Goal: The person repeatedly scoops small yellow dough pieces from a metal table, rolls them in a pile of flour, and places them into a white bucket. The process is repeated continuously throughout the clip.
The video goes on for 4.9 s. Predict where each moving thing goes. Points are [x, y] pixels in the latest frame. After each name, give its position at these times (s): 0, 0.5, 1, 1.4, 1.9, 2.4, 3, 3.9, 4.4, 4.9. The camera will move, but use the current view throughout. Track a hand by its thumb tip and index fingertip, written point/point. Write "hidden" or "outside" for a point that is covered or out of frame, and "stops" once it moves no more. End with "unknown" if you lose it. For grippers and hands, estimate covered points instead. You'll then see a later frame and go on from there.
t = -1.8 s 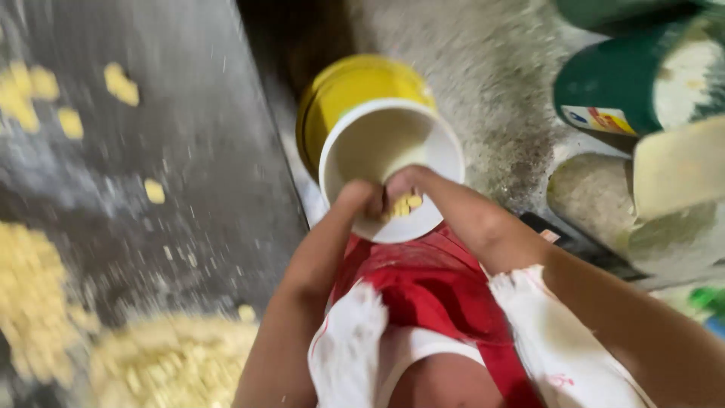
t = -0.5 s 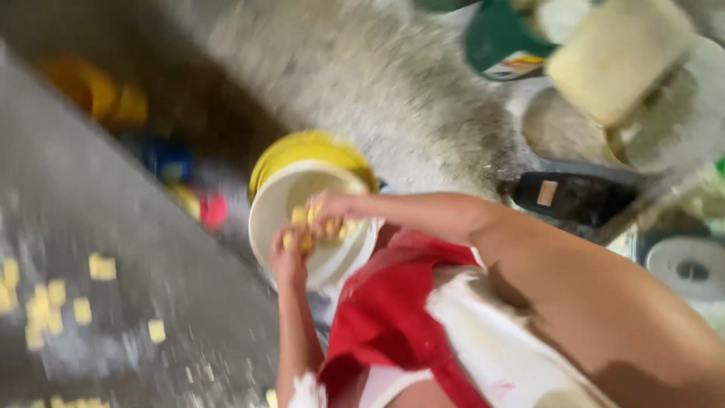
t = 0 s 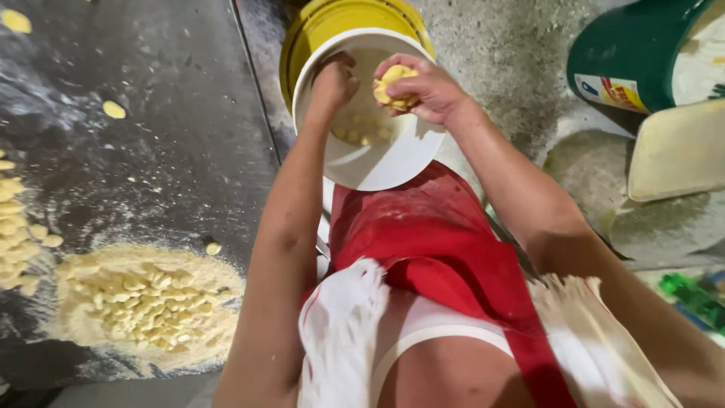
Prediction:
handful of yellow dough pieces: [394, 87] [405, 103] [393, 104] [397, 88] [358, 105] [389, 110] [260, 163] hidden hidden hidden
left hand: [351, 81]/[349, 66] [352, 119]/[350, 116] [364, 156]/[363, 152] [366, 129]/[370, 119] [344, 94]/[347, 94] [377, 94]/[379, 96] [249, 167]/[251, 156] [169, 255]/[153, 253] [408, 124]/[403, 93] [416, 111]/[405, 99]
right hand: [389, 91]/[383, 74] [399, 115]/[390, 98] [384, 115]/[372, 100] [385, 95]/[376, 79] [355, 101]/[347, 82] [385, 93]/[375, 87] [257, 169]/[240, 147] [187, 197]/[180, 198] [429, 76]/[428, 54] [409, 80]/[408, 65]

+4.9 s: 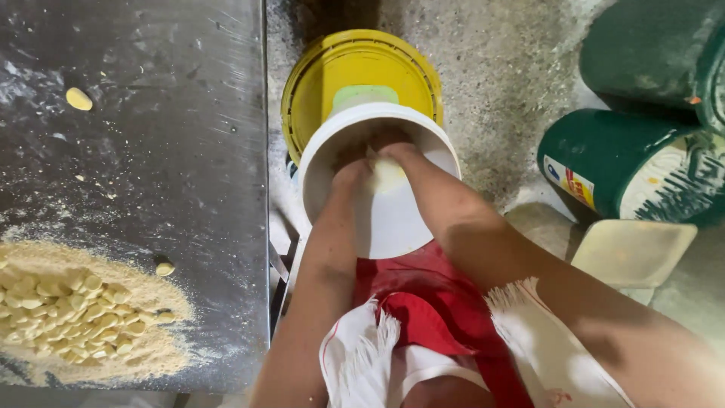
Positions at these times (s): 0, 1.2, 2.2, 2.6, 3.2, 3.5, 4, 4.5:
yellow dough piece: [78, 99] [78, 99] [78, 99] [78, 99] [78, 99] [78, 99] outside hidden
left hand: [369, 173]/[361, 159] [396, 170]/[412, 163] [97, 224]/[82, 215] [79, 230]/[53, 222] [340, 163]/[351, 141] [152, 112]/[88, 83] outside outside
right hand: [368, 143]/[370, 128] [418, 167]/[412, 158] [87, 230]/[80, 210] [190, 155]/[187, 146] [375, 155]/[370, 130] [269, 77]/[258, 51] outside outside

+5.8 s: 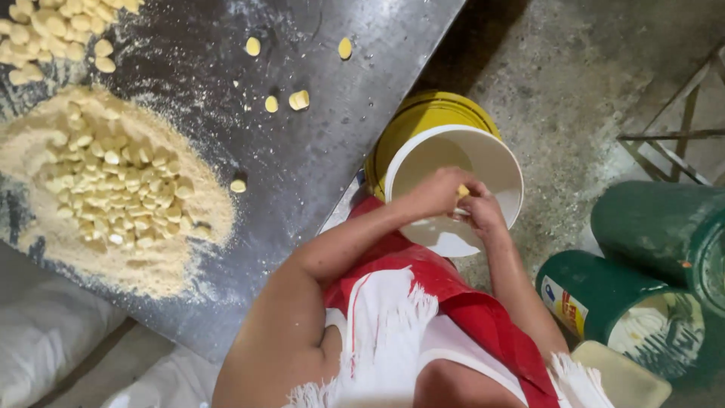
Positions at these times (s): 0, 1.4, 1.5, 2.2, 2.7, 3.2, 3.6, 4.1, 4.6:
handful of yellow dough pieces: [462, 193] [438, 123] [484, 155] [425, 203] [426, 210] [426, 210] [416, 213] [425, 183] [412, 198]
few yellow dough pieces: [290, 101] [290, 98] [333, 108] hidden hidden hidden hidden hidden hidden
left hand: [464, 204]/[475, 173] [297, 98]/[295, 80] [337, 115]/[339, 94] [407, 194]/[403, 197] [421, 173]/[419, 174] [423, 173]/[422, 175] [408, 203]/[406, 206] [426, 168]/[424, 170] [423, 158]/[422, 160]
right hand: [459, 197]/[461, 181] [435, 129]/[429, 122] [471, 173]/[465, 166] [427, 193]/[431, 177] [438, 170]/[453, 160] [439, 165]/[441, 159] [422, 188]/[419, 195] [431, 165]/[434, 156] [430, 159]/[431, 151]

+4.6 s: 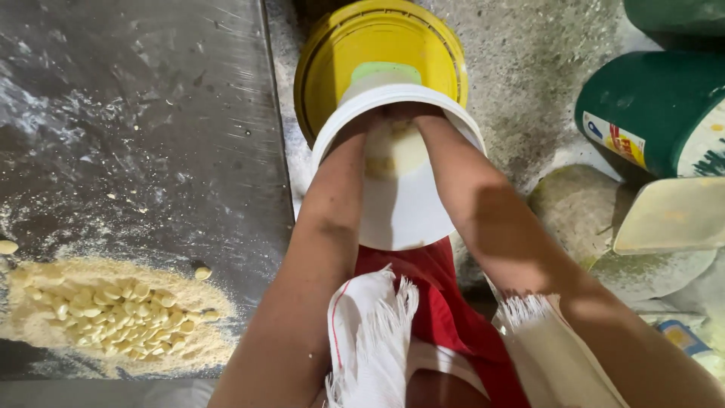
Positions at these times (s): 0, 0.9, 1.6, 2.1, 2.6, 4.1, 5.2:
handful of yellow dough pieces: [383, 161] [385, 166] [372, 160] [383, 158] [377, 183] [436, 194] [450, 200]
left hand: [377, 109]/[380, 108] [366, 146]/[367, 148] [369, 128]/[371, 127] [370, 138]/[371, 138] [381, 144]/[384, 141] [394, 121]/[395, 119] [414, 139]/[414, 134]
right hand: [384, 108]/[384, 94] [373, 158]/[373, 158] [378, 121]/[384, 102] [383, 139]/[383, 132] [361, 171]/[361, 168] [453, 192]/[434, 175] [465, 194]/[445, 180]

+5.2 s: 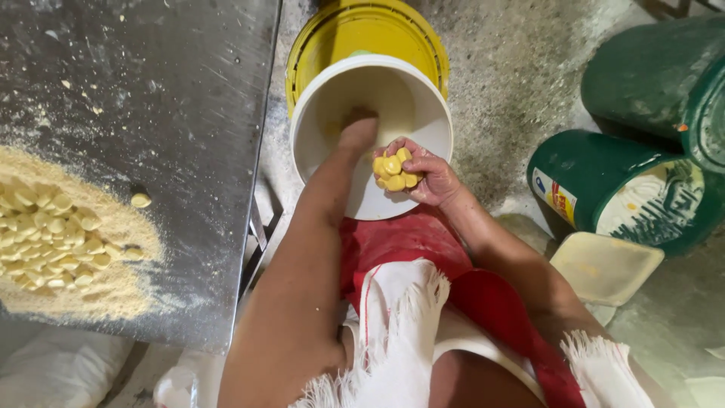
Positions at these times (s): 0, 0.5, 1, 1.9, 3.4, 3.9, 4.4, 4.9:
handful of yellow dough pieces: [394, 170] [398, 172] [408, 137] [168, 117] hidden hidden hidden hidden
left hand: [373, 130]/[374, 126] [377, 188]/[373, 183] [362, 146]/[360, 138] [113, 109]/[145, 96] [158, 199]/[145, 190] [239, 263]/[234, 259] [291, 304]/[289, 303] [283, 301]/[284, 298]
right hand: [408, 167]/[393, 152] [411, 166]/[397, 154] [431, 127]/[415, 108] [158, 93]/[152, 81] [440, 151]/[440, 137] [478, 200]/[479, 194] [489, 199]/[495, 200] [504, 194]/[515, 201]

